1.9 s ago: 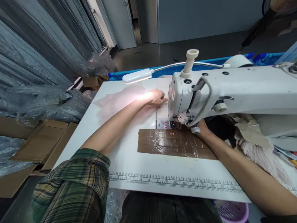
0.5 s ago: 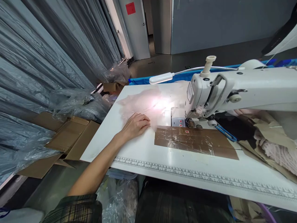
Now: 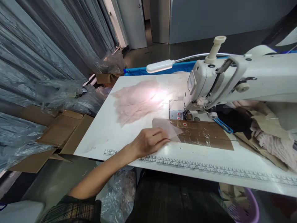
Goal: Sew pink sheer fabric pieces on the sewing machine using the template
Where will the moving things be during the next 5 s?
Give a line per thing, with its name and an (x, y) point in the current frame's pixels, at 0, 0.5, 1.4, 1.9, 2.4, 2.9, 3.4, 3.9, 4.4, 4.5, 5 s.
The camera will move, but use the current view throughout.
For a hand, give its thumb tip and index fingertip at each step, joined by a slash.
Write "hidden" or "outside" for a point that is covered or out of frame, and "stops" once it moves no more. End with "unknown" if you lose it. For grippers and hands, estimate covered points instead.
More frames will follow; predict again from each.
pink sheer fabric piece: (162, 130) (171, 139) (174, 139) (173, 143) (173, 141) (175, 177) (166, 161) (172, 137) (175, 135) (178, 137) (161, 139)
left hand: (170, 143)/(168, 140) (171, 125)/(169, 121) (168, 134)/(164, 140) (174, 144)/(176, 134) (169, 150)/(169, 147) (168, 147)/(160, 149) (182, 148)/(177, 140) (162, 126)/(156, 126) (169, 124)/(170, 121) (175, 135)/(178, 127) (162, 121)/(161, 105)

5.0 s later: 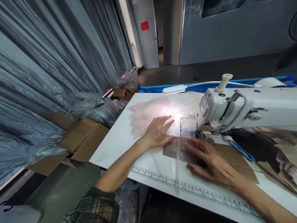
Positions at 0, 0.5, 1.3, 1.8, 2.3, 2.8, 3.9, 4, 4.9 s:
pink sheer fabric piece: (173, 156) (156, 137) (158, 124) (157, 122) (175, 152) (181, 157) (190, 152) (187, 153) (188, 150)
left hand: (174, 137)/(173, 122) (149, 113)/(152, 110) (153, 138)/(157, 129) (151, 137)/(158, 129) (154, 127)/(156, 117) (163, 142)/(163, 143) (184, 132)/(193, 137) (192, 145)/(200, 148) (189, 158)/(197, 143)
right hand: (191, 164)/(185, 145) (159, 143)/(160, 139) (167, 116)/(164, 113) (157, 109)/(156, 110) (202, 178)/(197, 174) (211, 178)/(201, 172) (205, 146)/(201, 147) (204, 145)/(201, 147) (207, 148)/(207, 144)

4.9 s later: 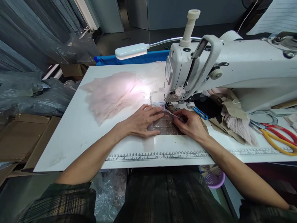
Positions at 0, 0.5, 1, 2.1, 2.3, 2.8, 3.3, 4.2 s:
left hand: (159, 133)/(166, 117) (162, 127)/(164, 120) (159, 126)/(162, 127) (158, 128)/(158, 129) (160, 130)/(160, 129) stops
right hand: (174, 119)/(174, 116) (166, 129)/(159, 127) (169, 120)/(162, 115) (171, 121)/(162, 116) (169, 122)/(162, 117) (169, 121)/(162, 114) (173, 123)/(164, 118) (170, 123)/(163, 117)

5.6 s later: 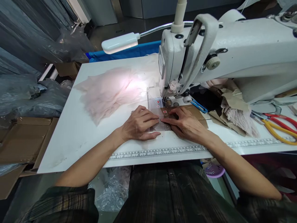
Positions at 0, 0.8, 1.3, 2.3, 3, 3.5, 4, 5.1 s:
pink sheer fabric piece: (157, 121) (157, 119) (156, 120) (156, 120) (157, 120) (156, 117) (158, 110) (159, 114)
left hand: (160, 132)/(159, 123) (157, 117)/(159, 111) (160, 115)/(162, 106) (160, 115)/(161, 106) (161, 117)/(162, 112) (162, 112)/(162, 107) (157, 118)/(161, 114) (164, 120)/(164, 120)
right hand: (170, 125)/(161, 120) (170, 125)/(162, 121) (172, 120)/(164, 117) (172, 120)/(164, 115) (171, 120)/(163, 114) (170, 116)/(163, 110) (178, 105)/(174, 107) (172, 114)/(165, 109)

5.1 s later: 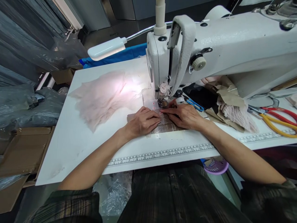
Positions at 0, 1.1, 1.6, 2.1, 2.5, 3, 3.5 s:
pink sheer fabric piece: (155, 116) (154, 111) (153, 109) (152, 107) (152, 104) (151, 99) (149, 97)
left hand: (160, 122)/(160, 122) (159, 129)/(160, 125) (159, 126)/(159, 119) (157, 123)/(158, 114) (156, 121)/(158, 110) (157, 120)/(158, 107) (155, 114)/(154, 101)
right hand: (168, 115)/(161, 111) (167, 118)/(160, 114) (166, 116)/(160, 109) (167, 117)/(161, 111) (166, 116)/(161, 108) (172, 100)/(173, 109) (173, 102)/(175, 100)

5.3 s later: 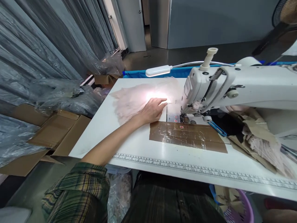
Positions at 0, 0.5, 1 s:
left hand: (160, 110)/(167, 106) (135, 104)/(136, 103) (141, 106)/(141, 107)

